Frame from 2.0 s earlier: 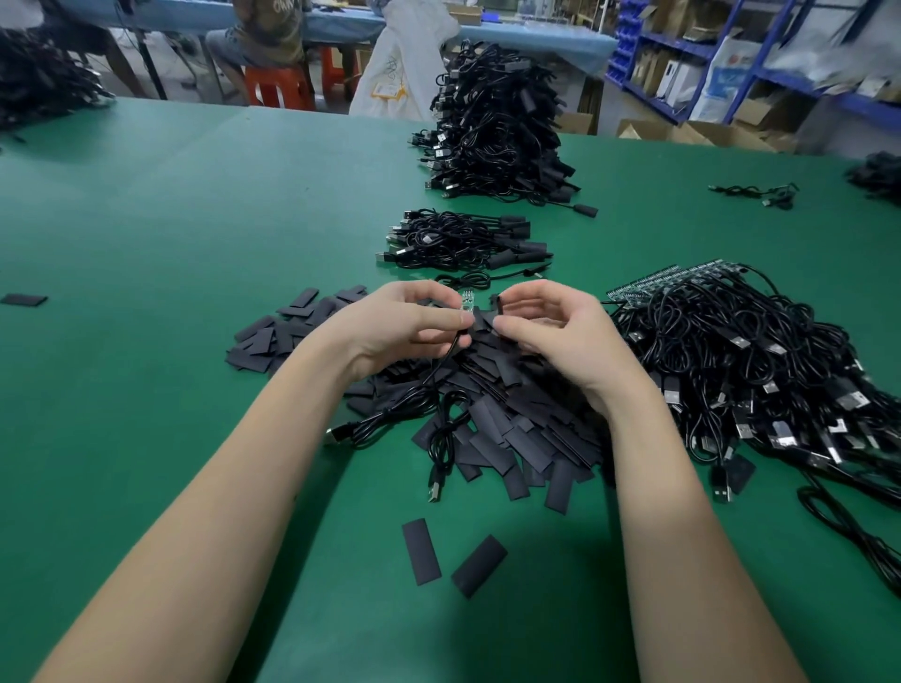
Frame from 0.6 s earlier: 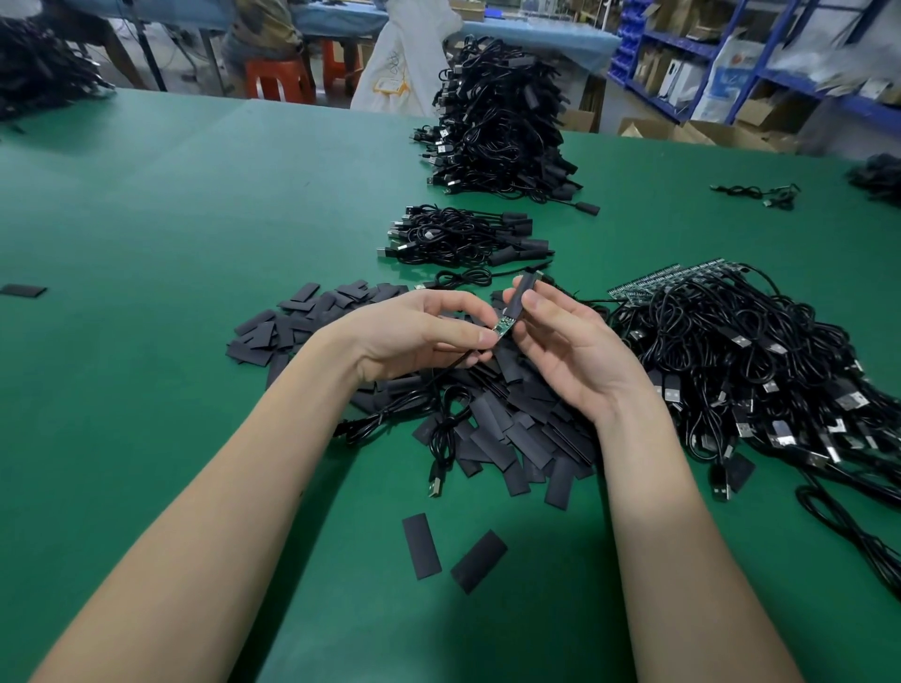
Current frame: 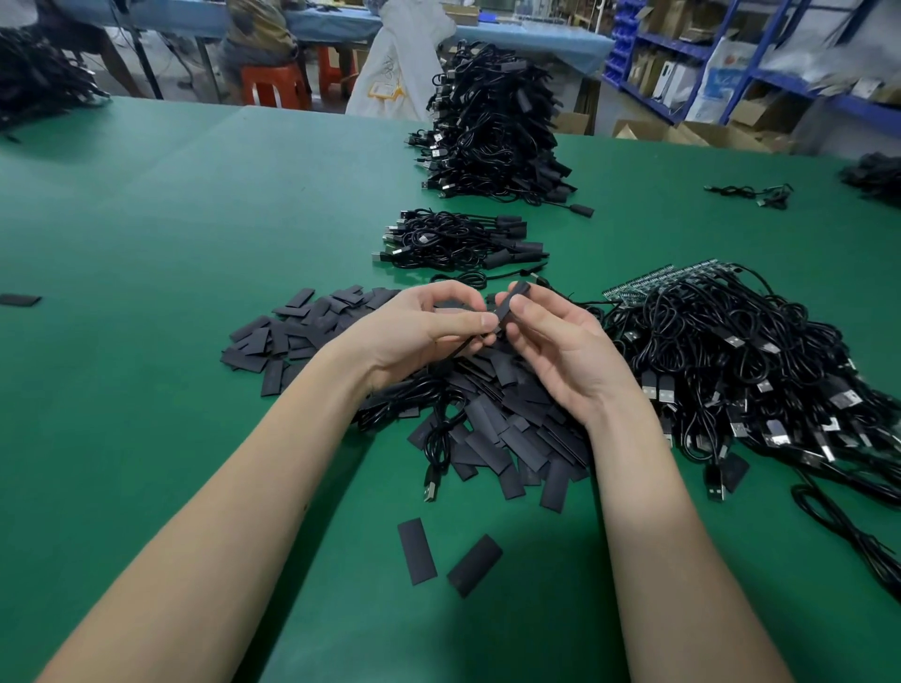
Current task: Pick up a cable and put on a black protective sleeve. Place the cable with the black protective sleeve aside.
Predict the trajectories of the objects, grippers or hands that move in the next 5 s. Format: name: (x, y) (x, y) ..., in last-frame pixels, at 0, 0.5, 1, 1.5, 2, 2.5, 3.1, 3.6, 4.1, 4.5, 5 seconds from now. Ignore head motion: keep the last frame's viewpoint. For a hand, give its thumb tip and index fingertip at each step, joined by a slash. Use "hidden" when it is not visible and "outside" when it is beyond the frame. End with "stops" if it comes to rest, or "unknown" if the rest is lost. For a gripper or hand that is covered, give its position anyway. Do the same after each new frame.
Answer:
coiled black USB cable with circuit board: (405, 396) (405, 391) (405, 391) (406, 394) (407, 394) (408, 392) (421, 370) (454, 241) (457, 243) hidden hidden
flat black protective sleeve: (511, 301) (523, 293) (517, 298) (520, 291) (511, 293) (509, 294) (507, 259) (540, 226) hidden hidden hidden
left hand: (495, 324)/(486, 309) (490, 329)/(488, 318) (490, 326)/(490, 317) (493, 317)/(495, 311) (493, 319)/(490, 311) (493, 317)/(487, 312) (468, 308)/(462, 313) (497, 243)/(495, 237) (479, 263)/(475, 246) (459, 248)/(442, 247) (455, 283)/(452, 284)
right hand: (514, 304)/(506, 289) (522, 295)/(519, 290) (513, 300)/(509, 295) (517, 299)/(512, 294) (513, 294)/(522, 272) (509, 294)/(517, 276) (554, 278)/(547, 275) (554, 287)/(538, 288) (546, 288)/(528, 294) stops

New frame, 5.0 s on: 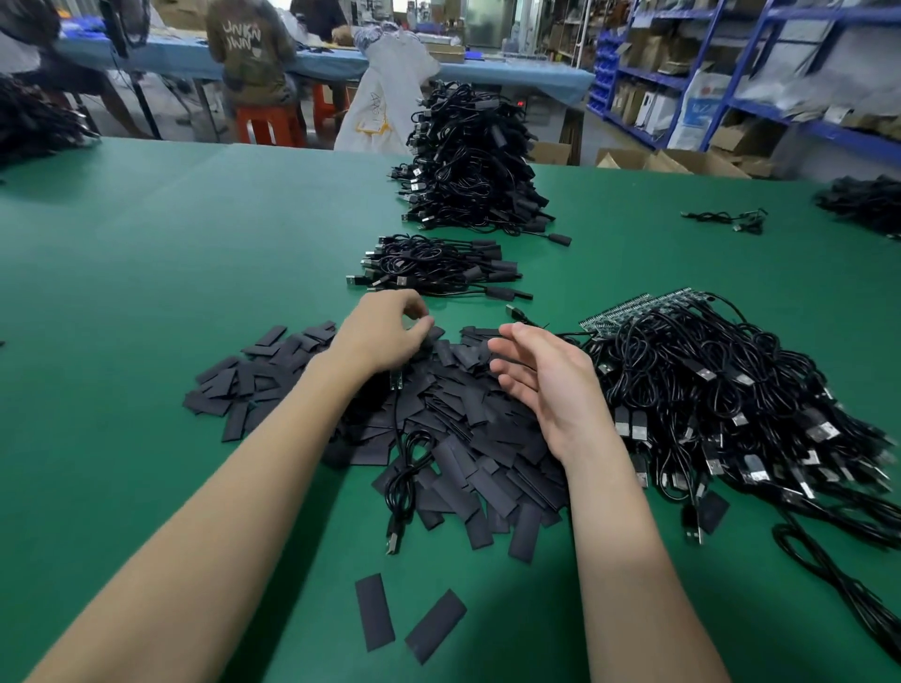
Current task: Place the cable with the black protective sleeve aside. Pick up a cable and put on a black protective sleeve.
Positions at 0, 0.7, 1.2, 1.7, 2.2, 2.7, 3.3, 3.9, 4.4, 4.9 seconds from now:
coiled black USB cable with circuit board: (401, 480) (403, 475) (415, 404) (394, 411) (361, 413) (359, 417) (359, 421) (358, 423) (360, 424) (368, 421)
flat black protective sleeve: hidden hidden hidden hidden hidden (448, 383) (445, 385) (436, 355) (440, 354) (504, 309)
left hand: (428, 316)/(426, 316) (409, 326)/(414, 330) (418, 308)/(416, 312) (413, 319)/(411, 315) (393, 314)/(400, 312) (399, 319)/(409, 317) (407, 326)/(415, 326) (409, 324)/(415, 325) (414, 324)/(420, 325) (444, 340)/(448, 338)
right hand: (512, 327)/(495, 330) (395, 401)/(402, 384) (431, 343)/(444, 339) (431, 374)/(423, 360) (402, 378)/(405, 359) (429, 381)/(419, 366) (414, 395)/(426, 371) (430, 365)/(432, 347) (438, 365)/(437, 352) (501, 314)/(503, 303)

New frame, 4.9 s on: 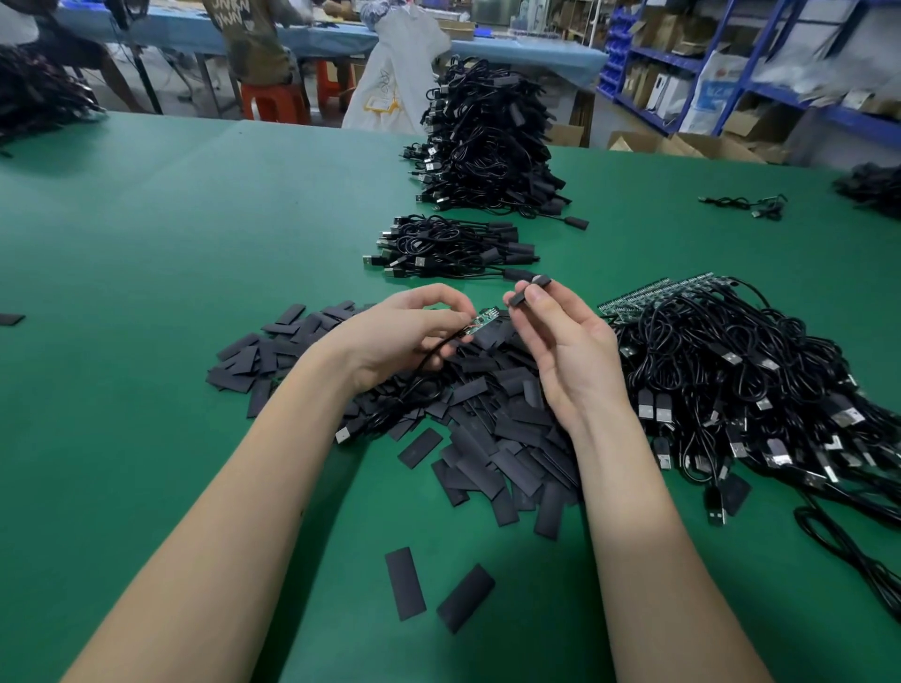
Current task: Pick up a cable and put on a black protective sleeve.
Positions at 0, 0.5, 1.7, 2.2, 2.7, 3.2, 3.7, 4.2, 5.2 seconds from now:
coiled black USB cable with circuit board: (394, 400) (398, 400) (402, 399) (417, 390) stops
flat black protective sleeve: (529, 290) (525, 292) (505, 313) (526, 303) (522, 303) (516, 304) (529, 300) stops
left hand: (468, 322)/(472, 319) (478, 318)/(483, 320) (480, 321)/(485, 324) (491, 332)/(485, 321) (487, 317)/(487, 320) (482, 324)/(480, 327) (495, 324)/(487, 317) (489, 330)/(482, 329) (491, 332)/(485, 332)
right hand: (527, 295)/(528, 285) (521, 297)/(523, 282) (498, 320)/(499, 303) (519, 307)/(521, 299) (515, 306)/(515, 298) (509, 308)/(509, 300) (517, 303)/(519, 296) (516, 306)/(509, 298) (511, 312)/(506, 297)

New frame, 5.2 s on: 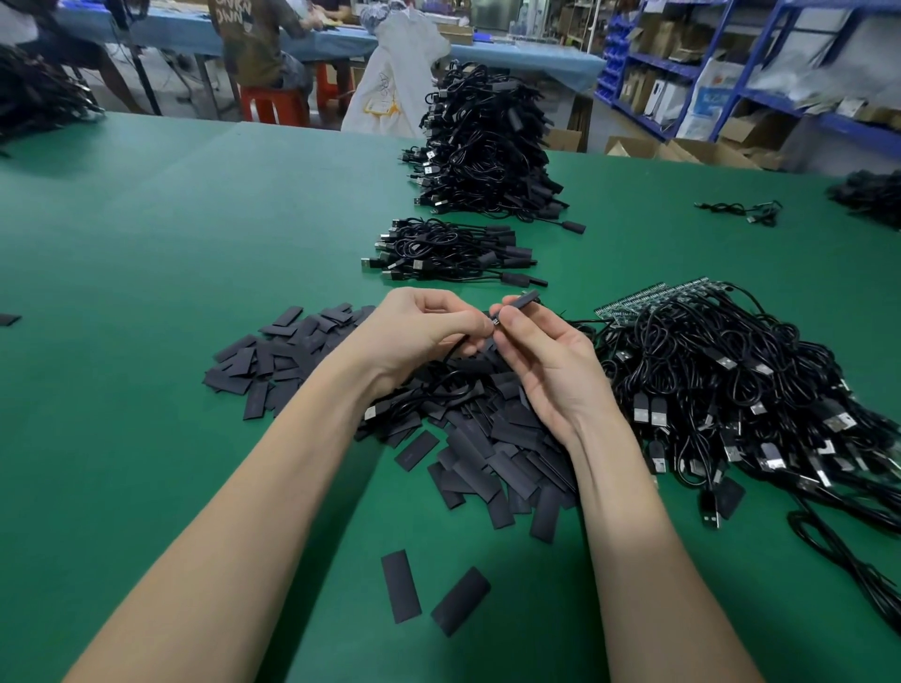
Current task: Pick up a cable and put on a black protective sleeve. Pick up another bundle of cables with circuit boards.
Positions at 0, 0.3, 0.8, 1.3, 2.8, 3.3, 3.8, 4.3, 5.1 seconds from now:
coiled black USB cable with circuit board: (418, 386) (418, 387) (432, 378) (425, 385) (433, 381) (423, 366) (447, 234) (450, 244) hidden
left hand: (488, 335)/(482, 335) (489, 332)/(486, 331) (498, 320)/(495, 316) (489, 331)/(491, 330) (494, 326)/(487, 318) (493, 312)/(484, 310) (487, 238)/(498, 241) (499, 256)/(500, 246) (597, 305)/(610, 294)
right hand: (508, 315)/(503, 301) (507, 316)/(503, 302) (523, 305)/(519, 282) (517, 316)/(516, 296) (511, 296)/(519, 270) (561, 277)/(557, 257) (547, 301)/(532, 298) (546, 305)/(532, 299) (571, 347)/(565, 341)

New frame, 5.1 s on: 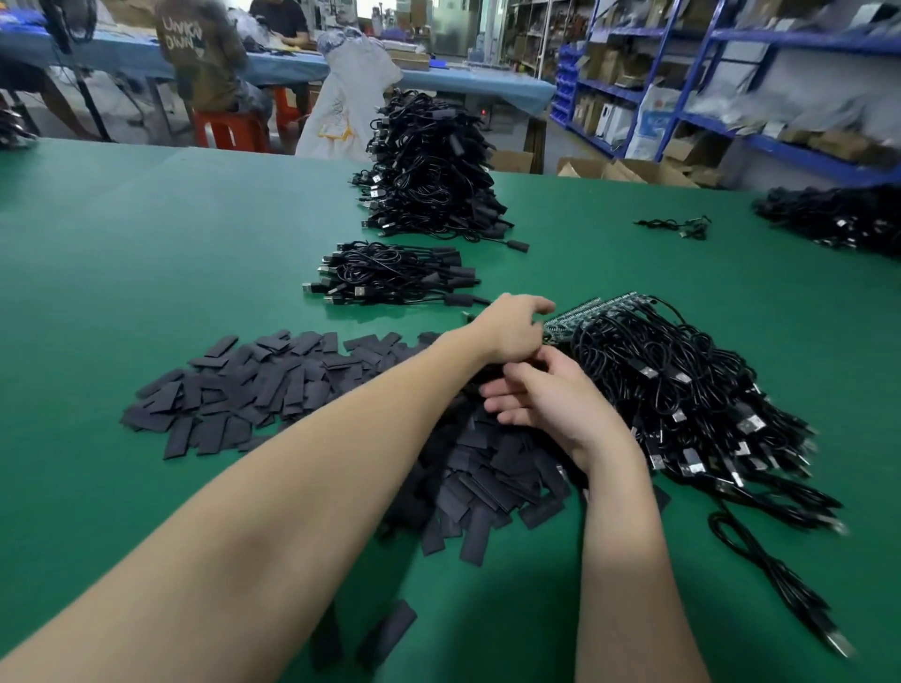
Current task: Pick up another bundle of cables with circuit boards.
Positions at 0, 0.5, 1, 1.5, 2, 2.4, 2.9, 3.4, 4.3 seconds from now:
bundle of black cables on a circuit board strip: (614, 370) (587, 356) (588, 352) (560, 363) (533, 390) (528, 401) (461, 392) (463, 396) (458, 334)
left hand: (535, 322)/(548, 310) (592, 284)/(572, 285) (534, 291)/(540, 282) (471, 334)/(484, 315) (475, 343)/(478, 338) (476, 325)/(476, 340) (398, 316)/(400, 319) (404, 302)/(407, 310) (394, 291)/(450, 287)
right hand: (507, 366)/(501, 359) (603, 338)/(597, 353) (649, 336)/(641, 338) (633, 320)/(630, 316) (546, 269)/(528, 295) (543, 306)/(543, 307) (578, 300)/(578, 302) (393, 401)/(448, 304) (432, 275)/(458, 278)

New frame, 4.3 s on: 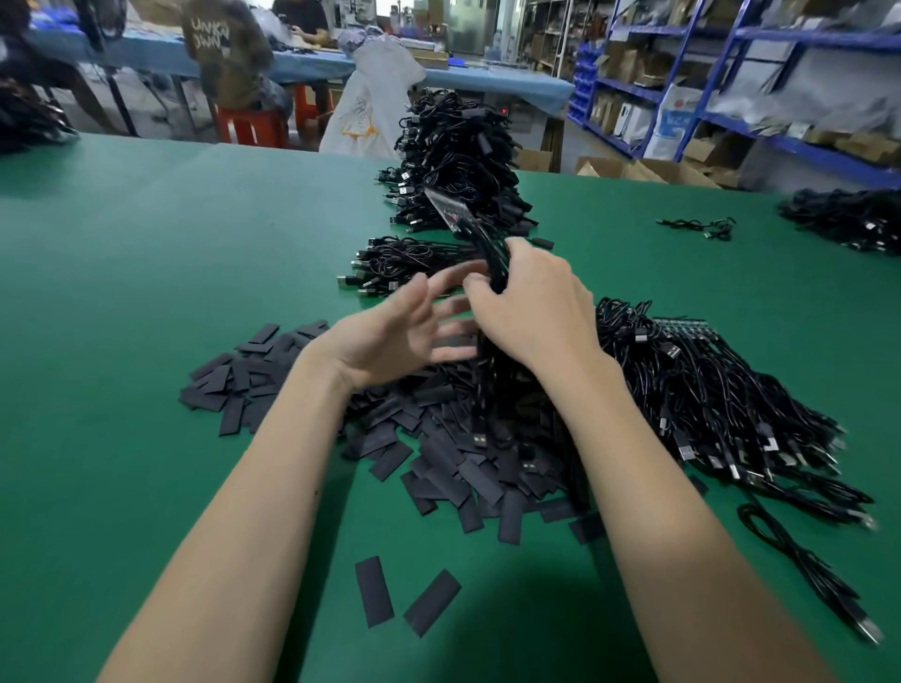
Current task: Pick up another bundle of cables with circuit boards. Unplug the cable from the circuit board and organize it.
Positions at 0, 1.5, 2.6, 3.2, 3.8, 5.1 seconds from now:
bundle of black cables on a circuit board strip: (500, 324) (396, 401) (394, 410) (388, 424) stops
left hand: (449, 280)/(489, 280) (411, 341)/(371, 367) (431, 284)/(423, 309) (417, 265)/(390, 318) (446, 325)/(444, 322) (439, 322)/(427, 314)
right hand: (474, 267)/(497, 272) (424, 342)/(433, 328) (430, 312)/(431, 316) (417, 316)/(419, 314) (460, 314)/(453, 306) (452, 365)/(444, 350)

